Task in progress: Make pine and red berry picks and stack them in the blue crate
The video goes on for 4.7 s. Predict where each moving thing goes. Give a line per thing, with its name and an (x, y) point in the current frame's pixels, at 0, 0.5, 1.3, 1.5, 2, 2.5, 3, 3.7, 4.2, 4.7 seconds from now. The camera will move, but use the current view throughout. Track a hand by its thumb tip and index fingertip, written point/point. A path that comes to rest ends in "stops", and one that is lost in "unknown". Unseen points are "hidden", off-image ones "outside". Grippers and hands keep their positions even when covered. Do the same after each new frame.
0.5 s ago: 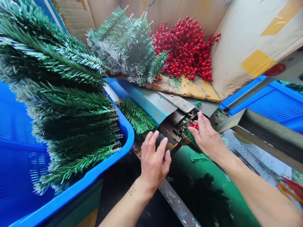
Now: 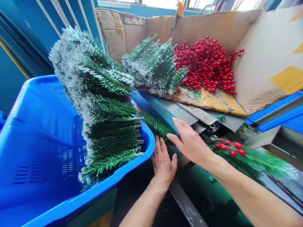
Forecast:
frosted pine sprig bundle: (251, 164) (251, 164) (251, 164) (251, 164) (251, 164) (251, 164) (251, 164) (279, 172) (269, 180) (269, 180)
green pine sprig bunch: (155, 125) (154, 121) (189, 155) (191, 156) (194, 157) (192, 156) (189, 156) (187, 165) (182, 169) (158, 136)
left hand: (173, 155)/(163, 138) (165, 152)/(166, 144) (188, 148)/(182, 140) (186, 147)/(184, 142) (191, 154)/(188, 149) (184, 147)/(183, 144) (198, 151)/(197, 152) (193, 153)/(189, 151) (175, 151)/(172, 147) (184, 163)/(185, 150)
right hand: (169, 134)/(170, 120) (153, 129)/(156, 133) (195, 142)/(190, 139) (194, 150)/(190, 145) (197, 156)/(191, 150) (200, 156)/(196, 159) (202, 163)/(192, 157) (216, 139)/(210, 139) (184, 154)/(180, 143) (156, 130)/(163, 118)

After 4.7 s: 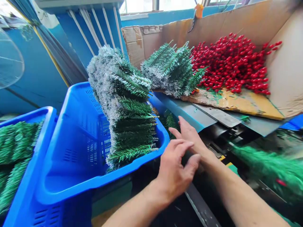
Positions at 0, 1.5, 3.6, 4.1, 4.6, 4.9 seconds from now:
frosted pine sprig bundle: hidden (123, 144) (189, 166) (188, 165) (188, 171) (188, 169)
left hand: (198, 156)/(199, 144) (116, 155)/(122, 153) (204, 171)/(196, 172) (198, 176)/(189, 179) (198, 172)/(195, 173) (196, 171)/(192, 170)
right hand: (171, 128)/(178, 117) (151, 169)/(145, 160) unknown

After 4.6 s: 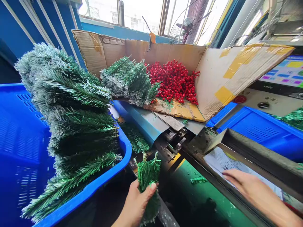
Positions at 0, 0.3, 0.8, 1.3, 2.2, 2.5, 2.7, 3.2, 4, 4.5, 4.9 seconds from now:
frosted pine sprig bundle: (148, 183) (149, 180) (161, 179) (165, 193) (87, 175) (88, 171) outside (119, 192) (162, 166) (162, 168) (161, 169)
red berry sprig: hidden hidden hidden hidden hidden hidden hidden hidden hidden (174, 100) (183, 102)
left hand: (155, 182)/(155, 183) (154, 181)/(153, 180) (168, 191)/(170, 190) (158, 184)/(158, 172) (100, 173)/(93, 173) (94, 168)/(92, 173) (36, 146)/(38, 155) (124, 148)/(124, 143) (152, 145)/(160, 148) unknown
right hand: (223, 174)/(224, 176) (177, 148)/(179, 140) (158, 180)/(154, 169) (154, 195)/(147, 190) (110, 168)/(104, 164) (104, 165)/(100, 157) (103, 168)/(99, 171) (130, 165)/(119, 153) (165, 151)/(159, 149) (172, 101)/(174, 100) (183, 94)/(186, 95)

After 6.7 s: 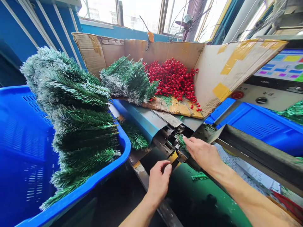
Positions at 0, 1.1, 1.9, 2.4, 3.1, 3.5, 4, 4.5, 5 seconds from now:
green pine sprig bunch: (136, 136) (136, 136) (136, 136) (136, 134) (149, 152) (157, 152) (148, 150) (146, 141) (136, 141)
frosted pine sprig bundle: (189, 153) (190, 153) (213, 166) (213, 166) (213, 166) (213, 166) (213, 166) (213, 166) (220, 164)
red berry sprig: hidden (188, 140) (202, 153) (202, 153) (202, 153) (202, 153) (202, 153) (202, 153) (210, 148)
small green pine sprig bunch: hidden hidden hidden hidden hidden hidden (172, 168) (170, 148) (177, 137)
left hand: (171, 165)/(172, 164) (172, 177)/(177, 176) (163, 184)/(168, 179) (142, 168)/(135, 157) (150, 153)/(148, 146) (166, 160)/(158, 148) (158, 151)/(157, 146) (157, 140)/(156, 142) (149, 132)/(131, 127)
right hand: (189, 145)/(184, 139) (181, 139)/(186, 126) (132, 139)/(135, 130) (139, 142)/(138, 134) (154, 153)/(150, 144) (157, 154)/(155, 146) (164, 161)/(158, 159) (179, 152)/(172, 148) (182, 141)/(180, 142)

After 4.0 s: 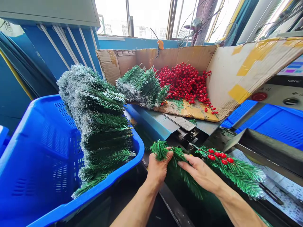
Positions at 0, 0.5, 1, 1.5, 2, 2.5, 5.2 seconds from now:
green pine sprig bunch: (162, 151) (159, 142) (149, 142) (149, 142) (149, 142) (149, 142) hidden
frosted pine sprig bundle: (234, 170) (234, 170) (241, 170) (225, 160) (204, 158) (204, 158) hidden
red berry sprig: (220, 157) (220, 157) (229, 152) (215, 146) (213, 160) stops
small green pine sprig bunch: (187, 169) (184, 150) (191, 140) (188, 140) hidden hidden hidden
frosted pine sprig bundle: hidden hidden hidden (108, 170) (121, 161) (117, 160) hidden
left hand: (172, 152)/(170, 148) (171, 141)/(170, 143) (162, 134)/(144, 129) (181, 163)/(174, 148) (121, 164)/(122, 155) (106, 162)/(110, 161) unknown
right hand: (179, 162)/(172, 160) (194, 154)/(186, 149) (197, 144)/(194, 145) (192, 142)/(192, 129) (169, 184)/(164, 169) (158, 199)/(153, 190) (299, 184)/outside

